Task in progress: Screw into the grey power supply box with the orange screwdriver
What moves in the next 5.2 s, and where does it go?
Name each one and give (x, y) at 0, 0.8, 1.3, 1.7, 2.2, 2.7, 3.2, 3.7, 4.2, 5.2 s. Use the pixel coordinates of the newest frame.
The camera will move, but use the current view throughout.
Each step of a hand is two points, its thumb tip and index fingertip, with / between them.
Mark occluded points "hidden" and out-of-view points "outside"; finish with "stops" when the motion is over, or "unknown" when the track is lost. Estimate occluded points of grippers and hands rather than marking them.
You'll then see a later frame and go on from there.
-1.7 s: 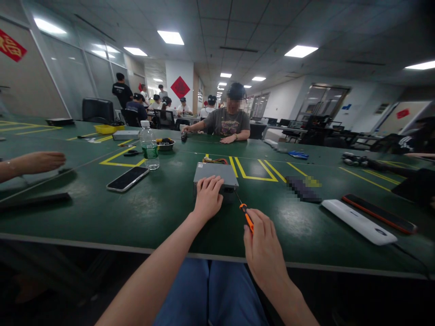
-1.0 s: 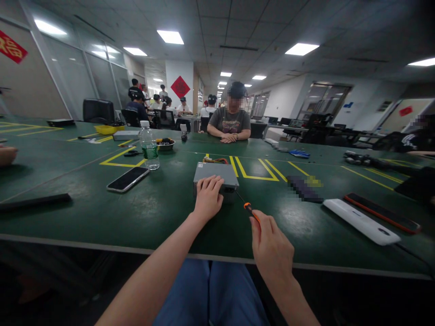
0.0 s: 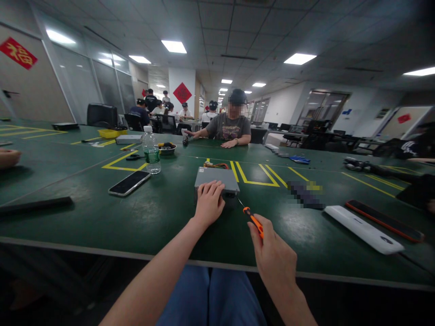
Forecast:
orange and black screwdriver: (249, 214) (247, 217) (239, 218) (239, 215) (241, 213) (240, 212) (225, 218) (233, 214) (226, 216) (227, 213)
right hand: (250, 227)/(253, 217) (248, 230)/(249, 220) (246, 234)/(244, 224) (245, 231)/(244, 220) (249, 225)/(248, 216) (247, 226)/(246, 216) (224, 237)/(221, 224) (236, 228)/(232, 214) (224, 240)/(219, 222) (229, 229)/(218, 218)

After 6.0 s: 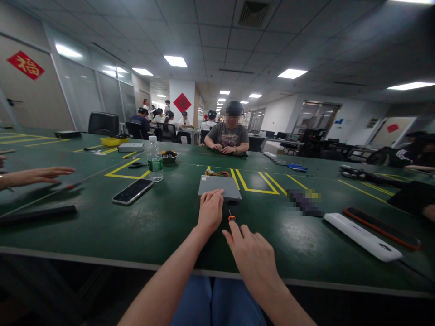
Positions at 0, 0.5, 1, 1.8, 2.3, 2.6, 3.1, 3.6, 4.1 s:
orange and black screwdriver: (232, 220) (232, 222) (232, 225) (237, 219) (238, 219) (231, 216) (235, 228) (237, 226) (241, 219)
right hand: (228, 231)/(232, 225) (235, 231)/(227, 225) (235, 243)/(220, 235) (238, 231)/(244, 228) (238, 227)/(243, 221) (234, 232)/(225, 223) (242, 244)/(231, 234) (238, 230)/(238, 226) (246, 228)/(240, 226)

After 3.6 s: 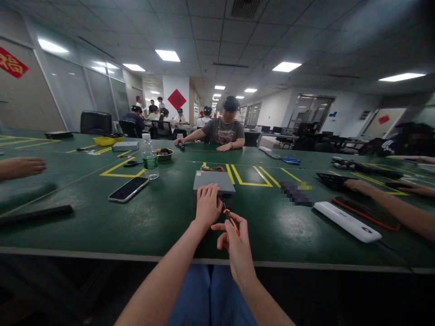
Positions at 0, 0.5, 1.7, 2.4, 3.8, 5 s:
orange and black screwdriver: (228, 216) (232, 209) (232, 218) (250, 214) (240, 213) (240, 216)
right hand: (230, 219)/(230, 216) (237, 217)/(232, 215) (235, 218)/(234, 215) (251, 221)/(252, 216) (247, 224)/(236, 220) (248, 229)/(239, 226)

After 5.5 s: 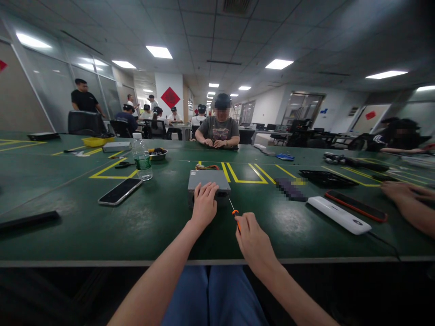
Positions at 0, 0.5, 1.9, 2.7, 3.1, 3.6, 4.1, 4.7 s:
orange and black screwdriver: (236, 215) (243, 216) (235, 215) (238, 218) (230, 217) (229, 217) (224, 215) (223, 211)
right hand: (241, 225)/(236, 219) (245, 220)/(247, 215) (236, 224)/(234, 220) (241, 226)/(243, 221) (232, 226)/(232, 222) (231, 225)/(232, 221) (228, 228)/(222, 225) (227, 222)/(224, 215)

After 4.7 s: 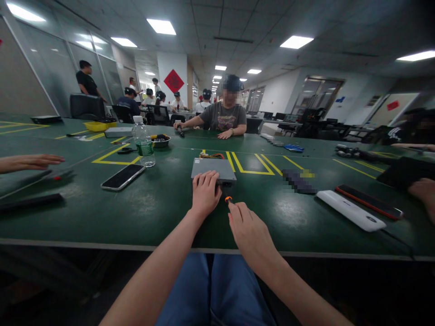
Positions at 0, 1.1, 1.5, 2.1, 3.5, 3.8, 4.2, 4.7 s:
right hand: (233, 213)/(229, 206) (231, 211)/(234, 205) (233, 208)/(234, 199) (233, 211)/(234, 201) (230, 212)/(232, 204) (233, 212)/(235, 203) (231, 214)/(232, 203) (234, 212)/(237, 201)

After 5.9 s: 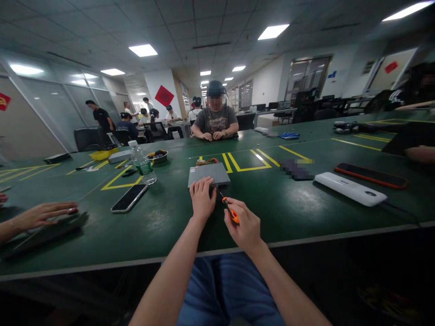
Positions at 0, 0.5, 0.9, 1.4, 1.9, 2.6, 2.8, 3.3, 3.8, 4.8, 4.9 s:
orange and black screwdriver: (227, 204) (228, 203) (240, 204) (239, 202) (243, 202) (239, 198) (238, 199) (238, 200) (237, 201) (227, 206) (226, 205)
right hand: (228, 213)/(226, 207) (230, 212)/(230, 205) (240, 213)/(241, 206) (240, 211)/(240, 203) (248, 216)/(246, 203) (243, 208)/(243, 202) (244, 211)/(242, 197) (243, 213)/(242, 200) (242, 214)/(238, 202) (232, 218)/(229, 210) (231, 217)/(228, 208)

